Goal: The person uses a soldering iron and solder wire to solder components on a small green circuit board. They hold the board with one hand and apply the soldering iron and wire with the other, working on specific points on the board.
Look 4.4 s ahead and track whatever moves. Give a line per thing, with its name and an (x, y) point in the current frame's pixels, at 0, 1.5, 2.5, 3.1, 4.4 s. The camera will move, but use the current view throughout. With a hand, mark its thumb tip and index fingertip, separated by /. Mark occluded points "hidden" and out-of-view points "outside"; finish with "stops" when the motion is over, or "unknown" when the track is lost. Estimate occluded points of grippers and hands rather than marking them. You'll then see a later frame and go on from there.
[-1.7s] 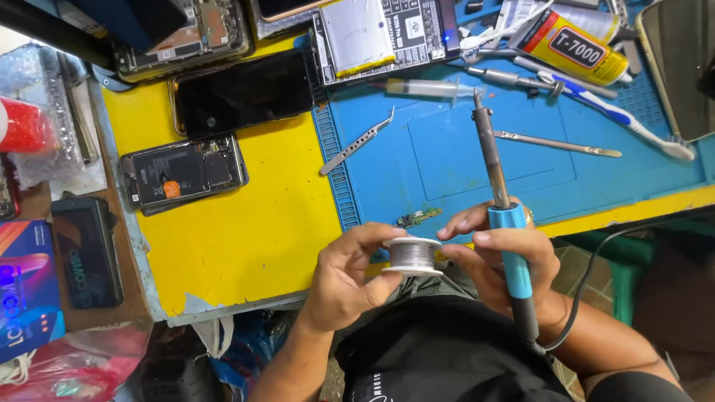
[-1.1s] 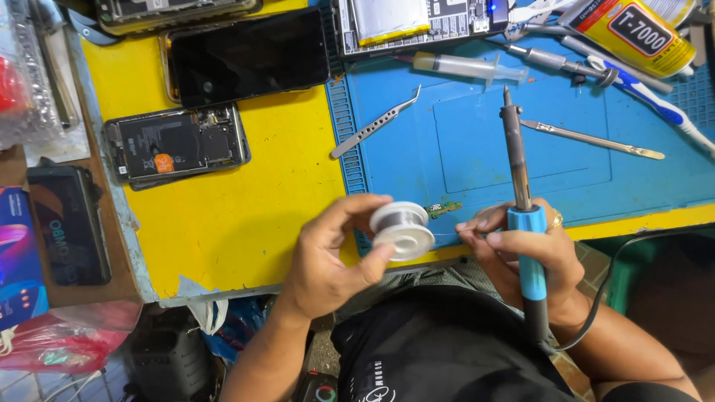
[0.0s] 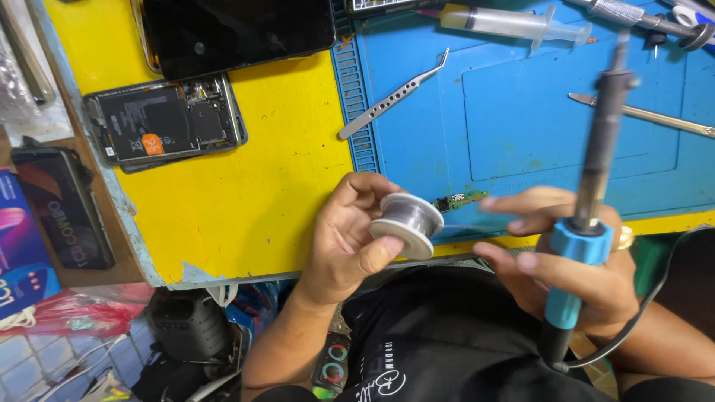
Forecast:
soldering iron with blue handle: (585, 223) (532, 226) outside (593, 211) (538, 241)
white spool of solder wire: (407, 224) (436, 256) (368, 226) (427, 280) (435, 297)
left hand: (397, 246)/(390, 191) (445, 282)/(440, 230) (347, 227)/(372, 205) (434, 334)/(451, 250) (473, 364)/(404, 316)
right hand: (482, 252)/(519, 257) (473, 255)/(486, 257) (560, 198)/(642, 217) (493, 244)/(533, 270) (476, 294)/(524, 280)

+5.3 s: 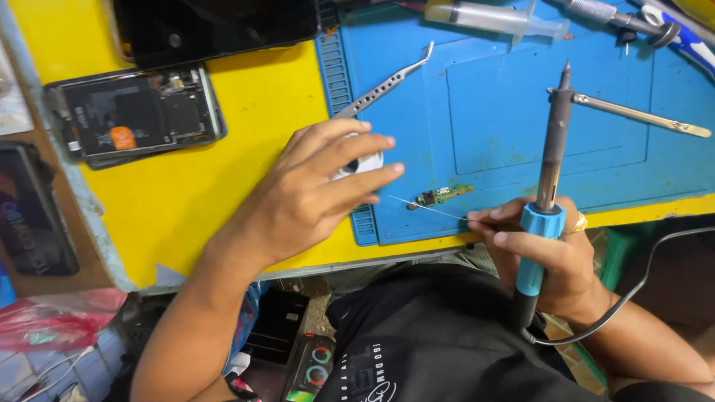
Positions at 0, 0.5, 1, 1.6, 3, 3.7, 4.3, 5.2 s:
soldering iron with blue handle: (544, 212) (545, 223) (568, 228) (630, 243) outside (542, 249) (533, 249) (540, 266)
white spool of solder wire: (357, 163) (331, 149) stops
left hand: (381, 192)/(397, 165) (446, 220)/(442, 192) (427, 201)/(431, 195) (429, 191)/(425, 193) (451, 189)/(449, 192) (425, 186)/(420, 196) (419, 182)/(419, 195) (418, 179)/(413, 197)
right hand: (484, 233)/(496, 235) (497, 259)/(489, 231) (571, 291)/(563, 252) (671, 250)/(636, 228) outside (567, 266)/(546, 240) (564, 263)/(544, 243) (557, 262)/(542, 263)

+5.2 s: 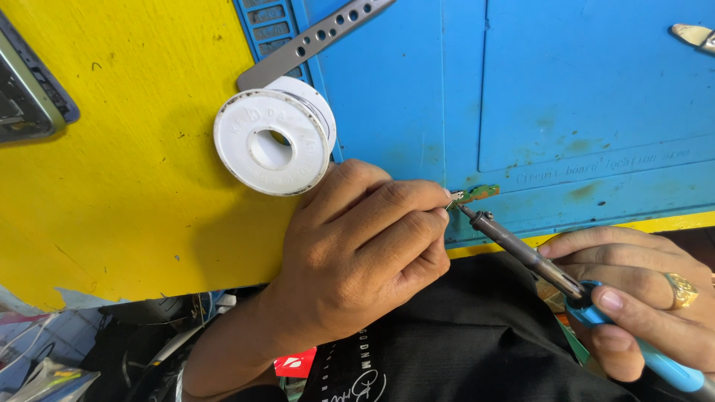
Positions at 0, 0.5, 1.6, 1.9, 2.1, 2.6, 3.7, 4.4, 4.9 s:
left hand: (428, 199)/(420, 234) (433, 198)/(421, 233) (429, 200)/(421, 230) (428, 200)/(416, 235) (421, 214)/(425, 222) (434, 198)/(438, 198) (428, 197)/(432, 200) stops
right hand: (609, 297)/(582, 286) (605, 288)/(563, 282) (601, 294)/(563, 282) (601, 291)/(568, 285) (602, 289)/(566, 283) (604, 292)/(561, 276) (600, 289)/(558, 279) (604, 328)/(593, 292) (600, 318)/(591, 291)

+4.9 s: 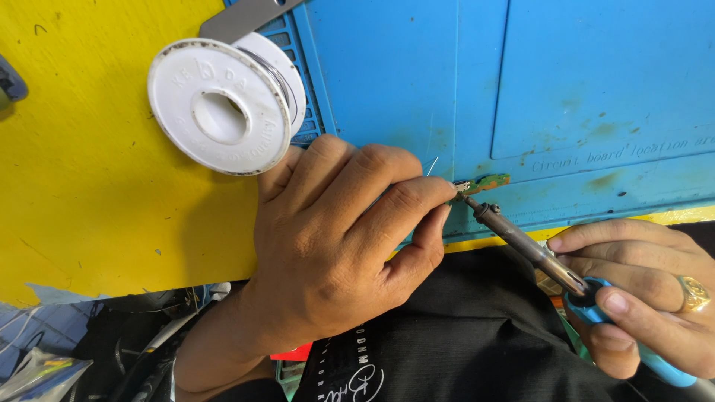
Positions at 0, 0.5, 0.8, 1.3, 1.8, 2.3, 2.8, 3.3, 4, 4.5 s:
soldering iron with blue handle: (585, 293) (587, 293) (585, 291) (610, 300) (605, 297) (592, 293) stops
right hand: (618, 318)/(610, 290) (618, 308)/(597, 282) (620, 325)/(614, 291) (664, 334)/(606, 289) (660, 336)/(623, 303) (620, 290)/(570, 273) stops

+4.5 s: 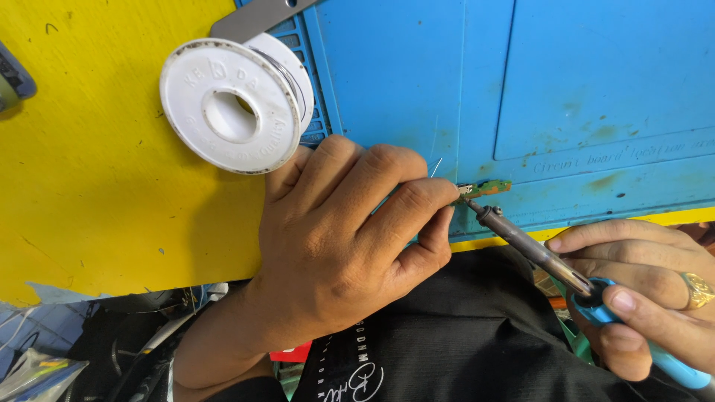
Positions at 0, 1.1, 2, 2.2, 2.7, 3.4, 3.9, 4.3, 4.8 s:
soldering iron with blue handle: (591, 294) (592, 292) (591, 294) (592, 295) (591, 293) (625, 300) (618, 311) (599, 297) (598, 296)
right hand: (615, 290)/(569, 269) (613, 285)/(564, 268) (617, 289)/(564, 266) (616, 290)/(564, 271) (613, 288)/(564, 274) (673, 339)/(605, 296) (635, 307)/(572, 282) (622, 293)/(566, 274) (622, 291)/(565, 272)

